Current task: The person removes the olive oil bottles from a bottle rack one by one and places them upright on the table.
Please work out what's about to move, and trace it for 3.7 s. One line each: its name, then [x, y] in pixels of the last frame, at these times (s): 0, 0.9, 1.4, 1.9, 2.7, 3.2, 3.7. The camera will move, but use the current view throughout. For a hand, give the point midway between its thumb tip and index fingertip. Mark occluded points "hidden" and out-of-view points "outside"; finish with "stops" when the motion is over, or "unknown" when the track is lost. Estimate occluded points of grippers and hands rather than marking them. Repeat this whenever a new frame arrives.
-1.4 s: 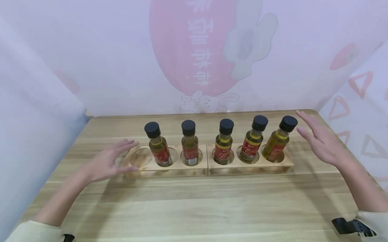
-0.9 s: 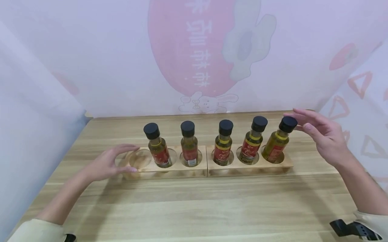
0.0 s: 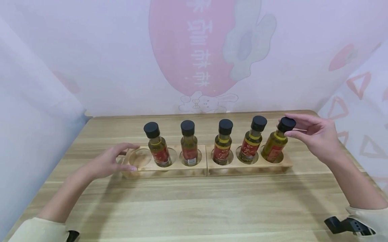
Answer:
olive oil bottle with black cap and red label: [276, 141] [280, 139] [288, 136] [292, 133] [294, 123] [291, 116] [287, 115]
right hand: [276, 125] [283, 120] [295, 114] [299, 110] [302, 99] [298, 94] [291, 93]

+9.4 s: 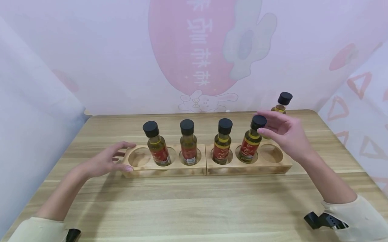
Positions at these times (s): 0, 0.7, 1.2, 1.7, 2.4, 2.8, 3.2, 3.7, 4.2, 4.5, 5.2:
right hand: [249, 123] [248, 124] [248, 124] [248, 124] [248, 123] [247, 123] [246, 124] [248, 122] [251, 118] [252, 116] [254, 110]

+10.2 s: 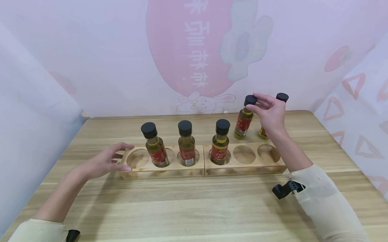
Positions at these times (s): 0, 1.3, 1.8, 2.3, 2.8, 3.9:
right hand: [241, 100] [240, 98] [242, 97] [245, 95] [241, 97] [213, 127]

